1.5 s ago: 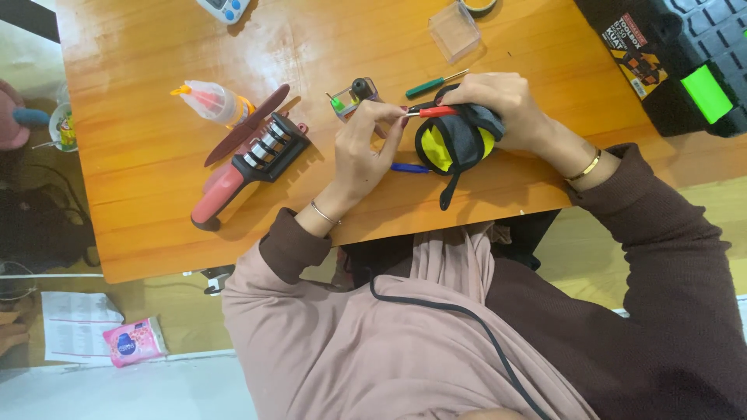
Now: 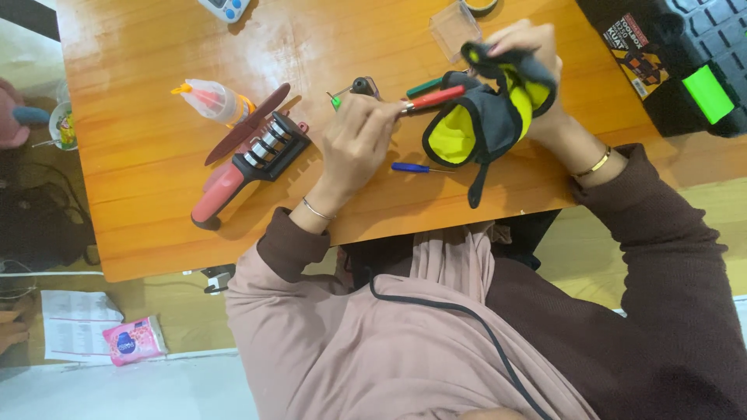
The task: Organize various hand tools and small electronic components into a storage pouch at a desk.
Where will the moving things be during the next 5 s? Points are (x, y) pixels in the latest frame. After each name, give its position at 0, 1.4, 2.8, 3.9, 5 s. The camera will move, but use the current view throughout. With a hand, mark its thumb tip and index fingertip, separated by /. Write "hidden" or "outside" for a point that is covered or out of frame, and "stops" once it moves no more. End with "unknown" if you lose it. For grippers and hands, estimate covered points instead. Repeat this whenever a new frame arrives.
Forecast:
grey and yellow cloth: (490, 114) (459, 142) (454, 142) (458, 143) (466, 137)
red-handled screwdriver: (430, 99) (420, 129) (420, 128) (423, 117) (434, 117)
left hand: (396, 115)/(399, 106) (316, 388)/(482, 370) outside (352, 413)/(466, 385) (417, 123)/(426, 106)
right hand: (468, 99)/(487, 64) (451, 128)/(443, 113) (449, 129)/(437, 116) (444, 131)/(422, 105) (465, 134)/(454, 93)

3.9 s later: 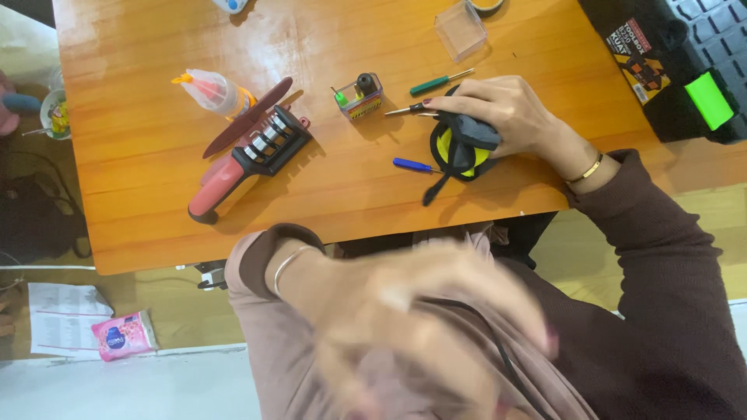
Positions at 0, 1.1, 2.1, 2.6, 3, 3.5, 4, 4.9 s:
red-handled screwdriver: (433, 114) (443, 115) (436, 110) (437, 111) (427, 98) (308, 57) (349, 72) (351, 78)
left hand: (367, 404)/(480, 380) (427, 120)/(437, 103) (428, 112)/(423, 108) (429, 116)/(427, 113) (390, 91)/(393, 88) (291, 37)/(283, 29) (338, 50)/(326, 44) (343, 58)/(330, 49)
right hand: (453, 130)/(433, 103) (473, 134)/(465, 92) (464, 122)/(453, 96) (465, 119)/(461, 102) (466, 119)/(466, 100) (460, 124)/(458, 107) stops

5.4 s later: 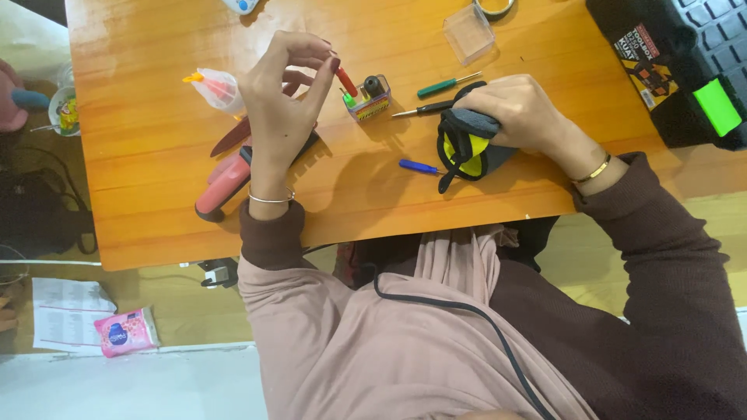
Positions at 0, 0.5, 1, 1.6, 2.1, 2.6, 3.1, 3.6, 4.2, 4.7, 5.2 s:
grey and yellow cloth: (473, 140) (472, 140) (473, 141) (490, 106) (529, 82) (590, 54) (520, 83) (521, 85) (517, 84) (516, 86) (512, 87)
red-handled screwdriver: (344, 78) (350, 83) (355, 93) stops
green-handled screwdriver: (444, 85) (444, 85) (444, 85) (444, 85) (444, 85) (452, 79) (447, 92) (455, 97) (455, 107) stops
black-handled screwdriver: (425, 108) (425, 108) (425, 108) (425, 108) (425, 108) (419, 104) (414, 100) (410, 96) (421, 97) stops
left hand: (331, 55)/(321, 49) (341, 63)/(333, 57) (349, 82)/(342, 68) (349, 82)/(344, 64) (342, 83)/(349, 57) (444, 119)/(450, 81) (439, 137)/(443, 99) (432, 140)/(452, 106) (431, 139)/(447, 119) (434, 134)/(449, 109) (441, 135)/(451, 106)
right hand: (462, 126)/(459, 109) (462, 127)/(459, 109) (462, 125)/(460, 109) (497, 80)/(504, 62) (579, 22)/(561, 22) (603, 10)/(578, 13) (561, 31)/(552, 23) (557, 31)/(551, 25) (554, 26)/(543, 21) (547, 29)/(536, 27) (537, 35)/(536, 28)

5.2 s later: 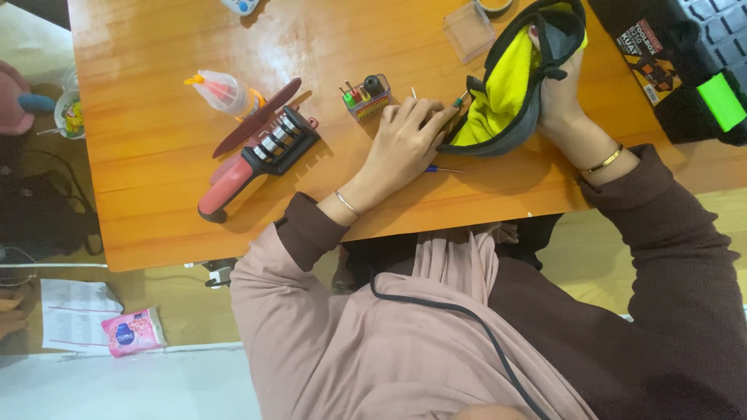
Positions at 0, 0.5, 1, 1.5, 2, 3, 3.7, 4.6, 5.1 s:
grey and yellow cloth: (511, 86) (510, 89) (482, 114) (471, 150) (470, 154) (493, 153) (481, 151) stops
green-handled screwdriver: (459, 104) (460, 109) (431, 112) (442, 115) (440, 118) hidden (450, 109) (445, 108) (443, 112)
left hand: (441, 136)/(450, 107) (430, 130)/(449, 108) (435, 116)/(434, 100) (442, 129)/(436, 112) (446, 137)/(442, 109) (444, 139)/(460, 109) (444, 116)/(452, 96) stops
right hand: (536, 35)/(535, 27) (537, 34)/(538, 25) (479, 84)/(492, 38) (461, 129)/(448, 105) (465, 131)/(459, 108) (480, 131)/(487, 112) (475, 127)/(469, 103) (472, 138)/(461, 103) (469, 139)/(460, 106)

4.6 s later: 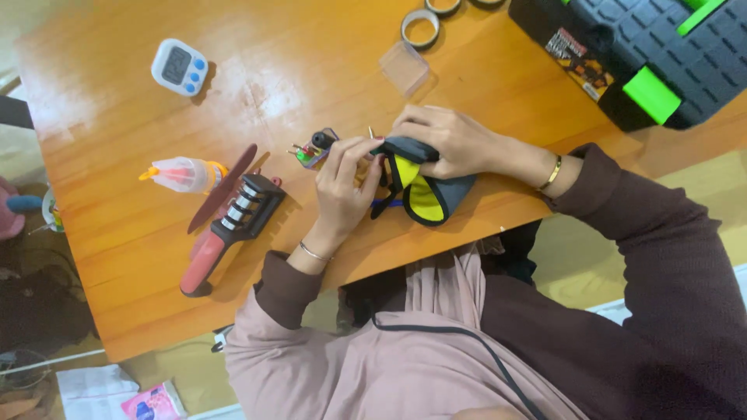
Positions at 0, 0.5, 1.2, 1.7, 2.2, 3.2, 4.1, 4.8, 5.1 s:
right hand: (413, 168)/(392, 140) (411, 169)/(392, 142) (415, 162)/(397, 144) (411, 161)/(392, 140) (413, 158)/(394, 137) (414, 158)/(396, 137) (415, 163)/(404, 145) stops

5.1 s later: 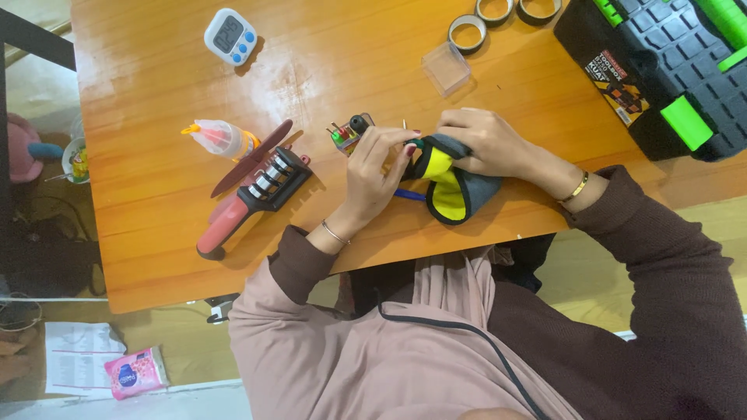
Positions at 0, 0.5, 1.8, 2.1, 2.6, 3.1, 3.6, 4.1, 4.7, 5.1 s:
green-handled screwdriver: (417, 144) (400, 136) (411, 141) (406, 140) (384, 143) hidden hidden hidden (415, 145) (416, 148)
left hand: (411, 146)/(410, 135) (386, 136)/(385, 127) (402, 142)/(400, 130) (400, 143)/(396, 132) (375, 140)/(368, 130) (418, 155)/(416, 144) (420, 156)/(415, 149) (426, 154)/(422, 149) (414, 151)/(417, 139) (410, 150)/(416, 141)
right hand: (448, 159)/(440, 141) (454, 153)/(437, 133) (453, 156)/(438, 136) (452, 154)/(436, 134) (449, 141)/(439, 119) (436, 159)/(429, 131) (436, 162)/(427, 137) (437, 165)/(427, 141) (438, 165)/(429, 136) (439, 171)/(424, 143)

